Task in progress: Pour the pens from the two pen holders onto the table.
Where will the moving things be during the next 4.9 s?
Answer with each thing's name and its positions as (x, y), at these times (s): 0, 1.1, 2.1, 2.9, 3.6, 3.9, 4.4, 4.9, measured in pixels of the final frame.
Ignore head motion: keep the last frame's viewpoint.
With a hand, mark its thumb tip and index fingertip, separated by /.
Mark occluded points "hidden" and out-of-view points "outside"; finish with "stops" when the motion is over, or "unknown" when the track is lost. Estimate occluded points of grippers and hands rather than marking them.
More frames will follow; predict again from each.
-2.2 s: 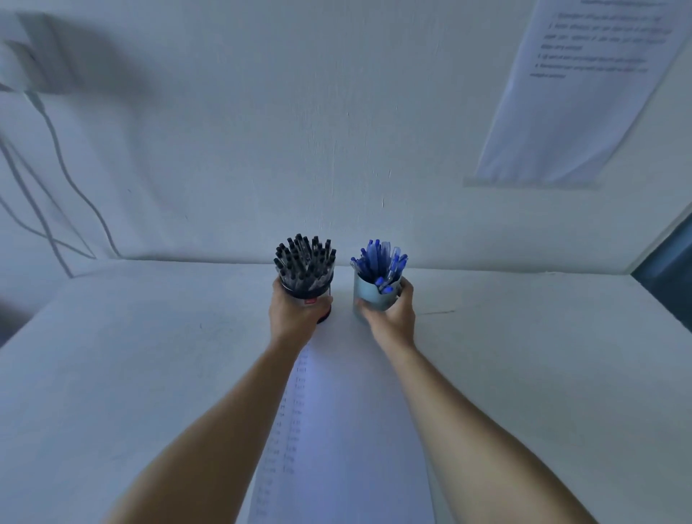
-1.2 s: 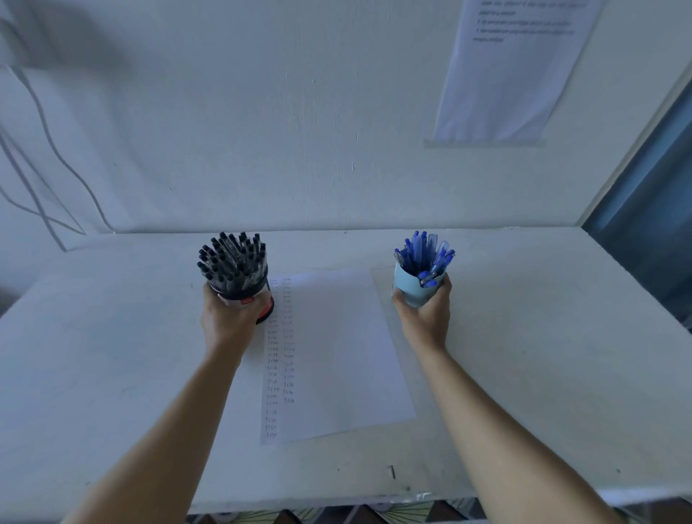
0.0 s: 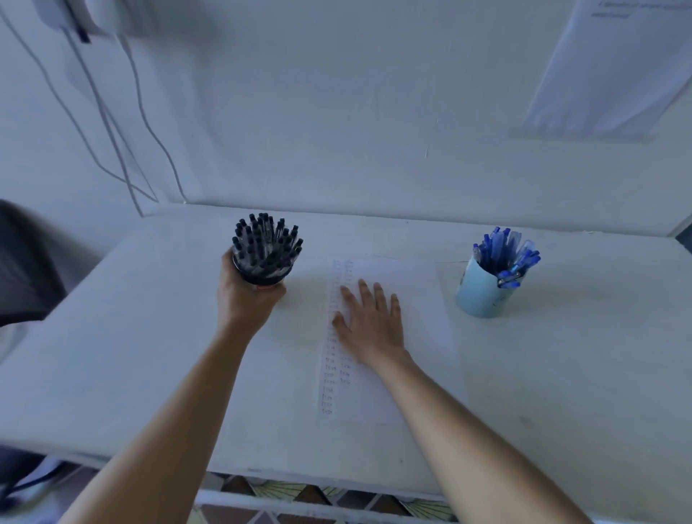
black mesh pen holder: (262, 270) (195, 282) (95, 315) (334, 232) (351, 230) stops
light blue pen holder: (483, 288) (483, 288) (483, 288) (483, 288) (483, 288) (483, 288) (485, 280) (589, 308)
bunch of black pens: (265, 244) (266, 302) (234, 317) stops
bunch of blue pens: (505, 254) (505, 254) (505, 254) (505, 254) (505, 254) (505, 254) (499, 253) (547, 299)
left hand: (280, 285)/(248, 251) (189, 328)/(220, 267) (126, 358)/(116, 282) (353, 246)/(311, 217) (369, 255)/(338, 223) (436, 300)/(429, 273) (443, 309)/(430, 281) (445, 310)/(431, 284)
right hand: (338, 311)/(347, 283) (345, 309)/(356, 283) (347, 310)/(356, 285) (386, 302)/(391, 273) (404, 302)/(402, 280) (476, 316)/(469, 319) (467, 300)/(501, 264) (585, 335)/(595, 286)

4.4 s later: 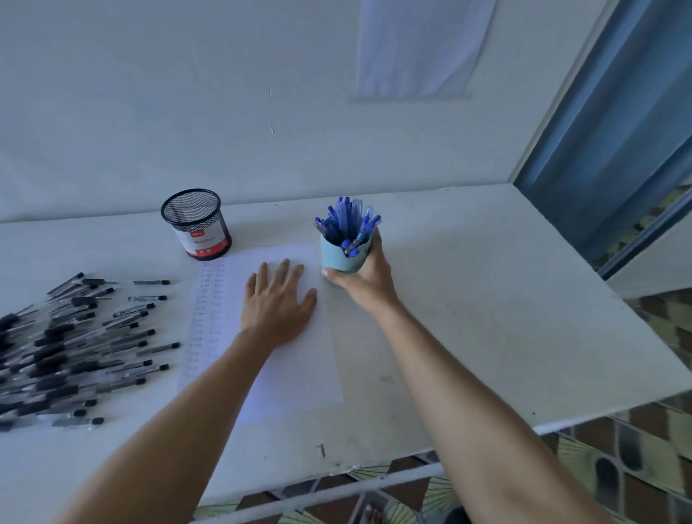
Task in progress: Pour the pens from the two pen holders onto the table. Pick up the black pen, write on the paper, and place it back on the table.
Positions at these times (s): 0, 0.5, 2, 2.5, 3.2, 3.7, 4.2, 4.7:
light blue pen holder: (345, 252) (436, 260) (356, 238) (280, 215) (275, 212) stops
bunch of blue pens: (348, 223) (404, 259) (418, 298) stops
black pen with clear barrel: hidden hidden hidden hidden hidden (140, 285) (170, 286) (176, 332)
left hand: (311, 289)/(298, 263) (312, 289)/(299, 265) (286, 277)/(281, 256) (246, 287)/(229, 271) (188, 278)/(194, 265) (156, 283)/(162, 272) (140, 239)/(184, 278) (181, 296)/(199, 284)
right hand: (328, 275)/(357, 233) (437, 285)/(438, 239) (333, 265)/(371, 234) (261, 243)/(292, 214) (272, 265)/(271, 246) (247, 309)/(250, 276) (257, 322)/(260, 290) (252, 317)/(268, 278)

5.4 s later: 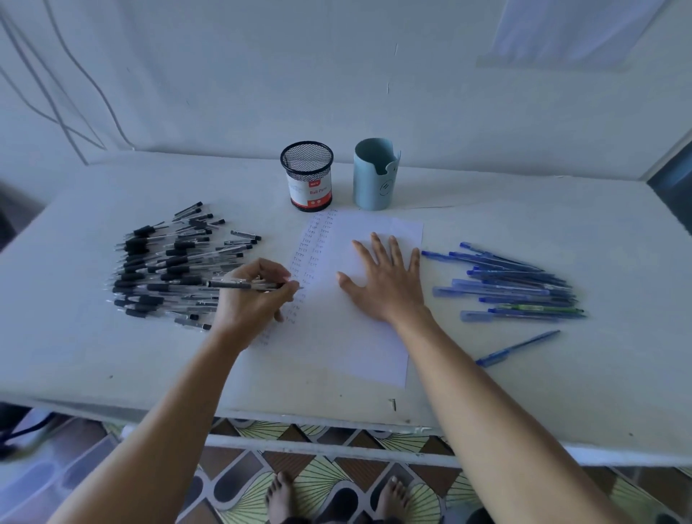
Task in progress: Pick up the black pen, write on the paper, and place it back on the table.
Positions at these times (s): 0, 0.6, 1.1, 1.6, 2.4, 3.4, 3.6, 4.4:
black pen with clear barrel: (254, 285) (251, 289) (253, 290) (255, 289) (264, 278) (387, 277) (395, 273) (428, 187)
left hand: (295, 288)/(284, 287) (269, 307)/(256, 304) (271, 307)/(256, 304) (272, 308)/(260, 302) (277, 245)/(274, 261) (339, 246)/(337, 225) stops
right hand: (342, 272)/(358, 238) (342, 273)/(358, 238) (342, 272)/(358, 238) (342, 272)/(358, 237) (354, 274)/(370, 245) (375, 257)/(397, 245) (389, 248)/(394, 242) (424, 188)/(433, 182)

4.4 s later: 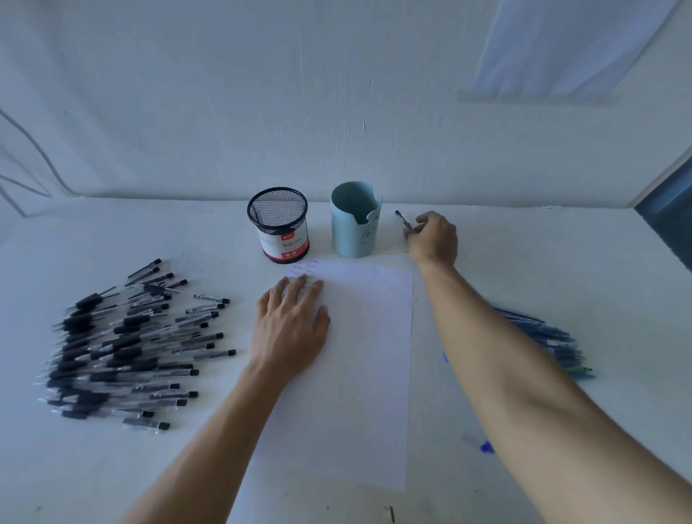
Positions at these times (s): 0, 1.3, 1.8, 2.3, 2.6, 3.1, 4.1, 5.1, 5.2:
black pen with clear barrel: hidden (213, 283) (228, 369) (213, 372) (204, 376) (193, 377) (198, 379) (225, 368) (229, 370)
left hand: (321, 308)/(316, 284) (235, 283)/(234, 269) (211, 308)/(225, 352) (192, 338)/(248, 352) (253, 369)/(237, 377) (217, 394)/(202, 396) (224, 399)/(206, 403) (226, 334)/(243, 347) (233, 336)/(244, 360)
right hand: (409, 229)/(418, 221) (318, 344)/(340, 298) (318, 347)/(340, 299) (317, 368)/(330, 325) (319, 377)/(333, 326) (318, 376)/(334, 325) (318, 377)/(334, 326) (363, 350)/(380, 309) (362, 350)/(380, 309)

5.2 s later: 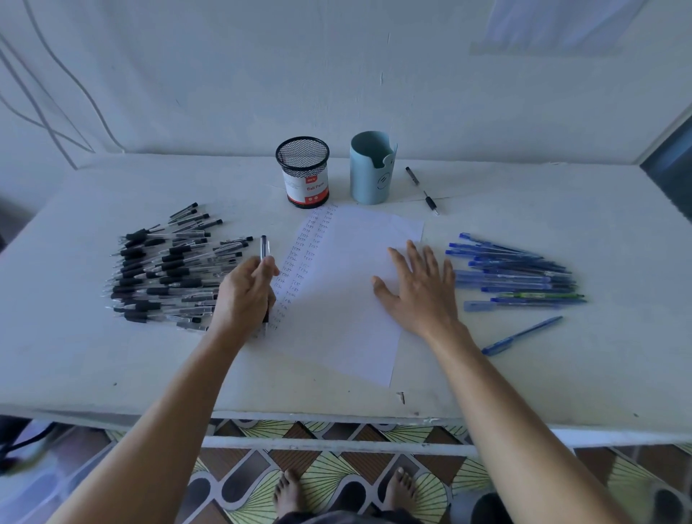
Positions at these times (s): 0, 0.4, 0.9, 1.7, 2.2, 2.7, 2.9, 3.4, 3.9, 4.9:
black pen with clear barrel: (265, 283) (343, 273) (383, 265) (440, 185) (423, 179) (425, 188) stops
black pen with clear barrel: hidden hidden hidden hidden hidden hidden hidden (218, 243) (244, 208) (246, 285)
left hand: (268, 255)/(277, 277) (358, 260)/(347, 261) (355, 219)/(352, 217) (353, 238)/(350, 218) (354, 236)/(349, 219) (327, 218)/(330, 204) (264, 225)/(270, 211) (241, 236)/(234, 224) (256, 192)/(258, 188) (254, 254)/(278, 280)
right hand: (377, 277)/(394, 246) (396, 272)/(398, 247) (393, 259)/(407, 248) (441, 199)/(436, 206) (422, 187)/(426, 202) (361, 243)/(368, 234) (353, 269)/(364, 236) (351, 274)/(365, 238) (346, 273)/(366, 237) (340, 276)/(366, 236)

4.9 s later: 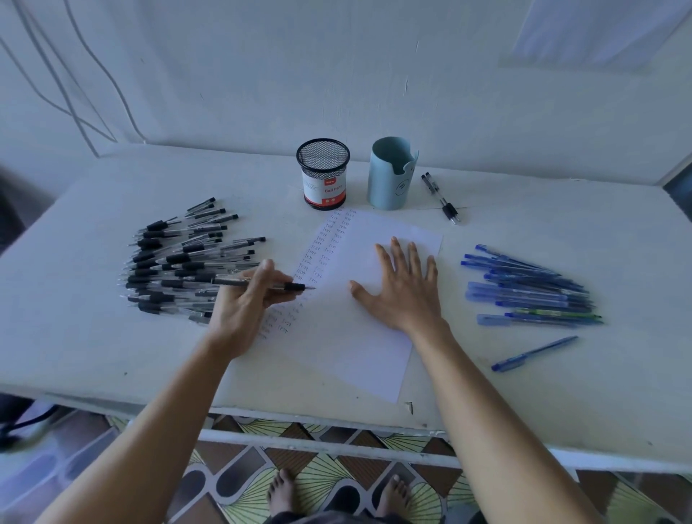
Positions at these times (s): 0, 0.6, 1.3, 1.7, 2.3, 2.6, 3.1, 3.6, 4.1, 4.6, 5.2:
black pen with clear barrel: (262, 284) (234, 302) (242, 298) (245, 299) (248, 300) (232, 288) (292, 283) (386, 273) (395, 276) (467, 198) (447, 189)
left hand: (272, 254)/(293, 281) (271, 301)/(258, 309) (263, 313)/(251, 311) (265, 315)/(252, 313) (270, 316)/(255, 313) (263, 293)/(263, 288) (298, 251)/(308, 277) (397, 251)/(381, 256) (362, 242)/(350, 216) stops
right hand: (354, 280)/(381, 241) (354, 282)/(381, 242) (354, 282)/(381, 243) (353, 283)/(380, 242) (354, 283)/(380, 242) (374, 283)/(391, 242) (380, 284)/(401, 249) (413, 267)/(412, 245) (391, 272)/(406, 267) (473, 203)/(468, 203) (442, 195)/(444, 203)

